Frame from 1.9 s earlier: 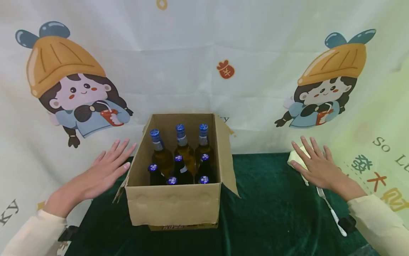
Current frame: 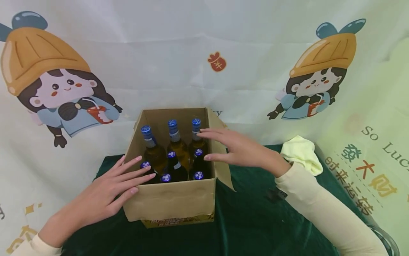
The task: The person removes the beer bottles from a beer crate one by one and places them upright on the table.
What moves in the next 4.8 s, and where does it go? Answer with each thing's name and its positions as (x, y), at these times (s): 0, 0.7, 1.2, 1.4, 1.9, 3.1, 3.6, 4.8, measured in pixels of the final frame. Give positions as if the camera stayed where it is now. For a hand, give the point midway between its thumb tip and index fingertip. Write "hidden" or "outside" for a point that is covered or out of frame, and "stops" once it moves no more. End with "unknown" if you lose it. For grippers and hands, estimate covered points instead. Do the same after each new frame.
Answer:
dark brown beer bottle with blue cap: (199, 176) (199, 176) (196, 177) (195, 177) (190, 172) (184, 147) (207, 107) (270, 139)
right hand: (198, 145) (194, 169) (196, 172) (193, 176) (183, 174) (182, 115) (216, 67) (268, 120)

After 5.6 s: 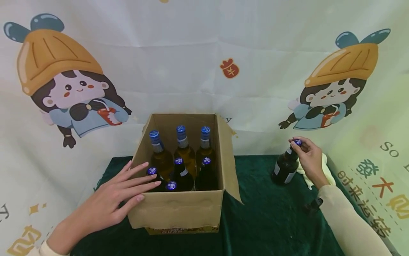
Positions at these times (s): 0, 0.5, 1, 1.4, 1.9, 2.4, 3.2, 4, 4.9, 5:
dark brown beer bottle with blue cap: (172, 186) (172, 186) (172, 186) (172, 186) (172, 186) (172, 186) (172, 186) (172, 184) (190, 169) (191, 167)
right hand: (281, 139) (280, 139) (293, 126) (271, 123) (233, 123) (179, 149) (169, 186) (168, 184) (185, 143) (187, 139)

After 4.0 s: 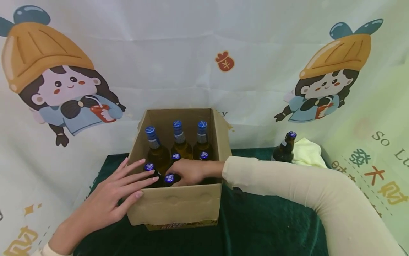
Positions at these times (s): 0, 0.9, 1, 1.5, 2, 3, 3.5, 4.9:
dark brown beer bottle with blue cap: (170, 180) (188, 164) (189, 162) (196, 136) (235, 106) (267, 134) (264, 147) (261, 157)
right hand: (166, 180) (182, 138) (183, 135) (189, 101) (226, 65) (256, 107) (254, 122) (251, 134)

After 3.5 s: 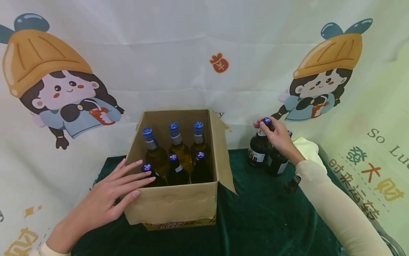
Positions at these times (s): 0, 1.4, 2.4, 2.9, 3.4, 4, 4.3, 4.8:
dark brown beer bottle with blue cap: (259, 146) (257, 156) (253, 146) stops
right hand: (250, 122) (248, 134) (249, 118) (221, 116) (196, 129) (188, 159) (195, 163) (192, 164)

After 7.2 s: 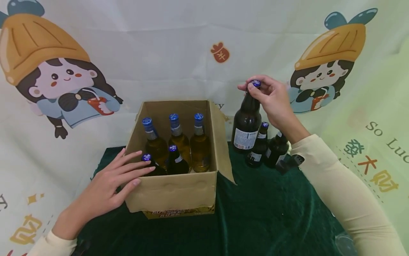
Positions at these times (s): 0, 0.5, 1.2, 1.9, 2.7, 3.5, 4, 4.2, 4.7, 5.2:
dark brown beer bottle with blue cap: (247, 121) (239, 138) (238, 147) stops
dark brown beer bottle with blue cap: (177, 162) (177, 162) (177, 162) (177, 162) (177, 162) (177, 162) (177, 161) (176, 162) (175, 160) (173, 145)
right hand: (238, 87) (230, 114) (229, 126) (230, 123) (227, 101) (171, 145) (169, 151) (168, 154) (165, 153) (164, 120)

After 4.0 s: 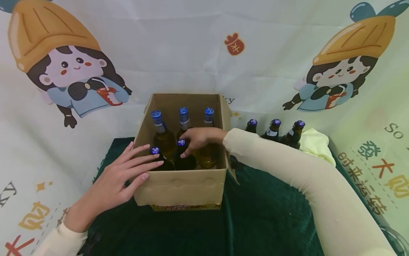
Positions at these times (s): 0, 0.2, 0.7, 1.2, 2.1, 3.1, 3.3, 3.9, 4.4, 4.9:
dark brown beer bottle with blue cap: (185, 156) (185, 157) (184, 155) (183, 140) (216, 94) (284, 135) (293, 148) (303, 165) (301, 163) (298, 165)
right hand: (178, 146) (176, 148) (173, 148) (174, 114) (209, 50) (274, 101) (282, 118) (292, 138) stops

